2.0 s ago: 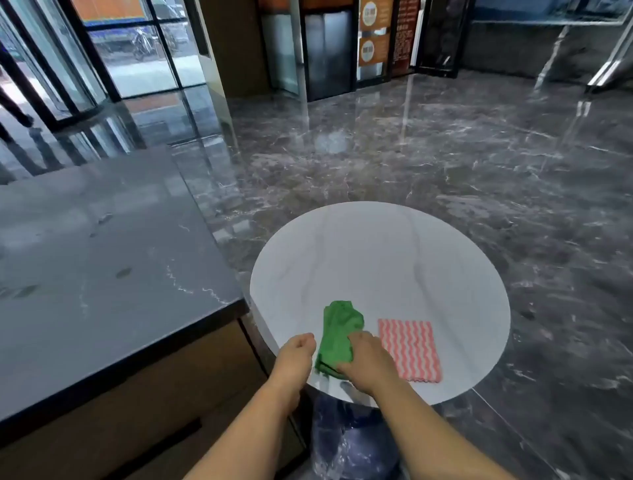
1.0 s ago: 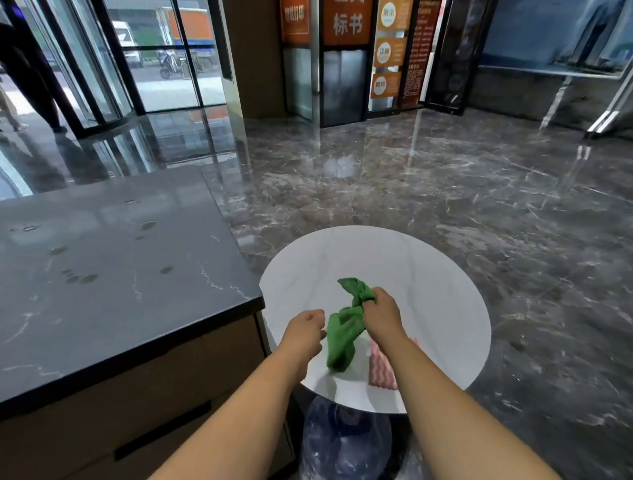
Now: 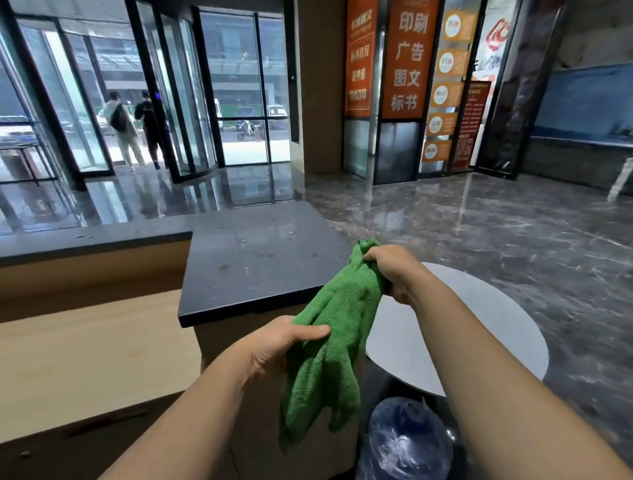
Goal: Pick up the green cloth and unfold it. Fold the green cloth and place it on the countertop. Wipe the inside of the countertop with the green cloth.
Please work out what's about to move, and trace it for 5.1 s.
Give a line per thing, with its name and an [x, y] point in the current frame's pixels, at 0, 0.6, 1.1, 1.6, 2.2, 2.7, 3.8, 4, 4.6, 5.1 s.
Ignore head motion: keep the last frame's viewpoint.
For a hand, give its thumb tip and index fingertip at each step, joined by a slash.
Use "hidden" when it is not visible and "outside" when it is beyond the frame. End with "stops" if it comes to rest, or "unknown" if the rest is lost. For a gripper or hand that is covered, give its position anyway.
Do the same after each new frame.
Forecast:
green cloth: [334, 335] [168, 405] [99, 409] [75, 333] [99, 301] [103, 350] [102, 370] [113, 372] [119, 369] [155, 363]
left hand: [330, 339]/[338, 338] [168, 367]/[177, 368] [100, 356]/[115, 362] [52, 308]/[42, 315] [75, 275]/[77, 278] [80, 341]/[77, 346] [80, 363]/[78, 365] [96, 358]/[91, 361] [94, 372]/[105, 360] [77, 366]/[87, 358]
right hand: [368, 266]/[364, 262] [203, 338]/[198, 370] [105, 358]/[105, 377] [103, 304]/[125, 293] [121, 274]/[129, 266] [135, 332]/[131, 323] [131, 349]/[130, 348] [139, 347]/[142, 345] [104, 367]/[124, 364] [153, 366]/[170, 345]

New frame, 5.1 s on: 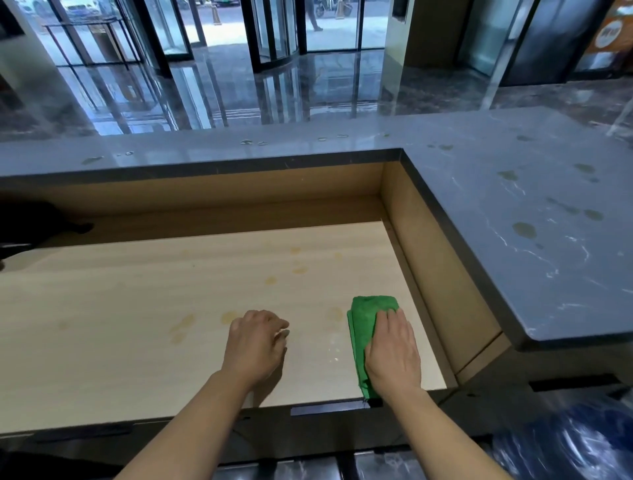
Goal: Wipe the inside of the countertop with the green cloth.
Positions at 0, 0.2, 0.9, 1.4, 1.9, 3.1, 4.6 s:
green cloth: [370, 335] [368, 329] [294, 323] [352, 320] [396, 329] [344, 338] [345, 266]
left hand: [288, 328]/[291, 314] [287, 350]/[266, 295] [272, 360]/[249, 290] [271, 362]/[249, 293] [272, 363]/[248, 309] [267, 360]/[248, 301] [272, 301]/[255, 278]
right hand: [370, 341]/[383, 314] [354, 330]/[371, 293] [278, 321]/[290, 296] [333, 309]/[357, 290] [383, 320]/[401, 294] [324, 327]/[354, 307] [336, 259]/[346, 241]

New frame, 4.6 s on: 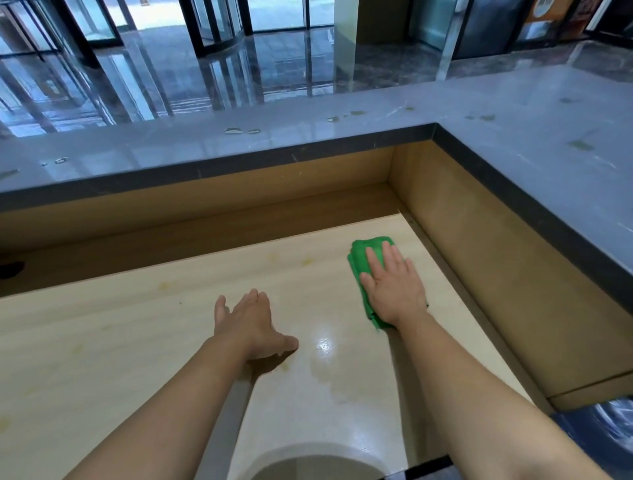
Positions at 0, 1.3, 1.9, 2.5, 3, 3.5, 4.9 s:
green cloth: [376, 275] [368, 250] [353, 240] [299, 236] [371, 210] [295, 231] [467, 350]
left hand: [299, 338]/[268, 308] [292, 335]/[268, 283] [290, 331]/[265, 289] [289, 321]/[268, 299] [255, 280]/[254, 250] [264, 278]/[253, 256] [273, 344]/[281, 305]
right hand: [365, 270]/[371, 244] [348, 242]/[362, 220] [338, 232]/[342, 214] [275, 233]/[278, 218] [354, 206]/[365, 189] [279, 228]/[277, 212] [443, 343]/[461, 310]

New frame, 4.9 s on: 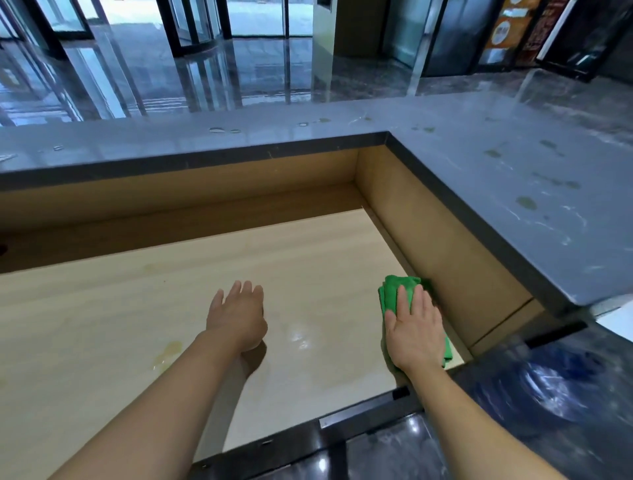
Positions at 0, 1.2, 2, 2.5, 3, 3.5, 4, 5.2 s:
green cloth: [409, 315] [335, 332] [123, 393] [277, 359] [100, 427] [251, 370] outside outside
left hand: [250, 310]/[257, 280] [158, 402]/[124, 355] [62, 467]/[62, 383] [63, 469]/[68, 387] outside/[30, 405] outside/[30, 436] outside outside
right hand: [391, 309]/[407, 284] [312, 328]/[328, 297] [91, 406]/[107, 359] [251, 353]/[273, 321] [57, 441]/[85, 389] [228, 365]/[249, 330] outside outside

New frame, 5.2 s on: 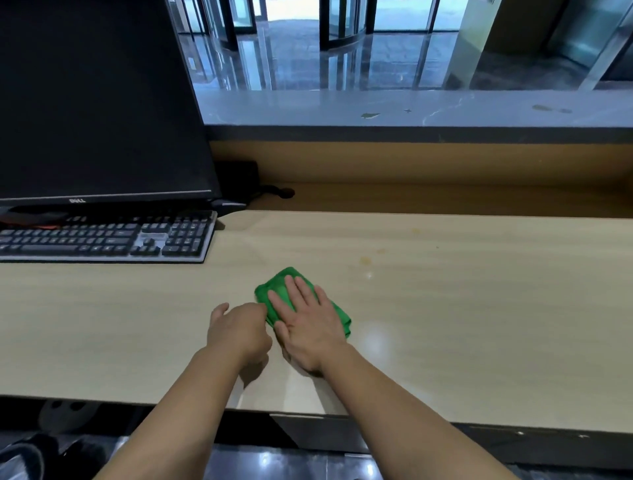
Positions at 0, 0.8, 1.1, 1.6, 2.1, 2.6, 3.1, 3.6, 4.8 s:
green cloth: [299, 305] [336, 254] [277, 320] [405, 338] [326, 319] [328, 238] [301, 232] [377, 203] [419, 221]
left hand: [258, 327]/[267, 321] [241, 312]/[256, 290] [227, 351]/[239, 326] [247, 381]/[259, 329] [250, 351]/[264, 298] [271, 281]/[281, 243] [275, 258]/[284, 233] [319, 240]/[328, 209] [345, 240]/[346, 221]
right hand: [276, 316]/[271, 285] [314, 255]/[314, 232] [252, 330]/[250, 296] [386, 343]/[385, 301] [300, 320]/[308, 285] [313, 241]/[309, 221] [283, 233]/[280, 213] [362, 198]/[364, 182] [406, 215]/[406, 202]

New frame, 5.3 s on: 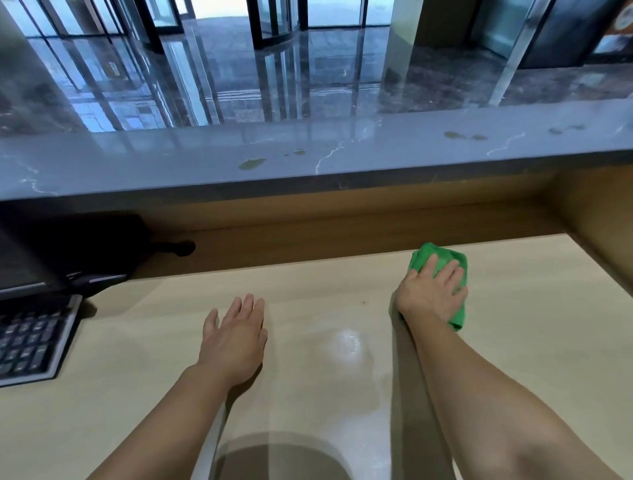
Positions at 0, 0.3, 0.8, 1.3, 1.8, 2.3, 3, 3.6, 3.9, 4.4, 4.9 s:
green cloth: [437, 283] [304, 307] [392, 294] [445, 319] [329, 347] [503, 344] [428, 431] [248, 468] [229, 384] [352, 289] [290, 350]
left hand: [261, 321]/[260, 291] [232, 334]/[235, 301] [262, 331]/[274, 292] [275, 328]/[286, 292] [258, 356]/[268, 312] [291, 397]/[274, 353] [272, 460]/[262, 404] [163, 466]/[166, 408] [160, 425]/[163, 377] [215, 333]/[212, 299] [256, 257]/[245, 225]
right hand: [417, 271]/[438, 256] [278, 301]/[297, 272] [370, 295]/[377, 266] [420, 306]/[444, 283] [304, 363]/[305, 321] [475, 336]/[487, 307] [403, 448]/[409, 385] outside/[224, 457] [203, 407]/[200, 361] [345, 299]/[343, 266] [285, 326]/[282, 323]

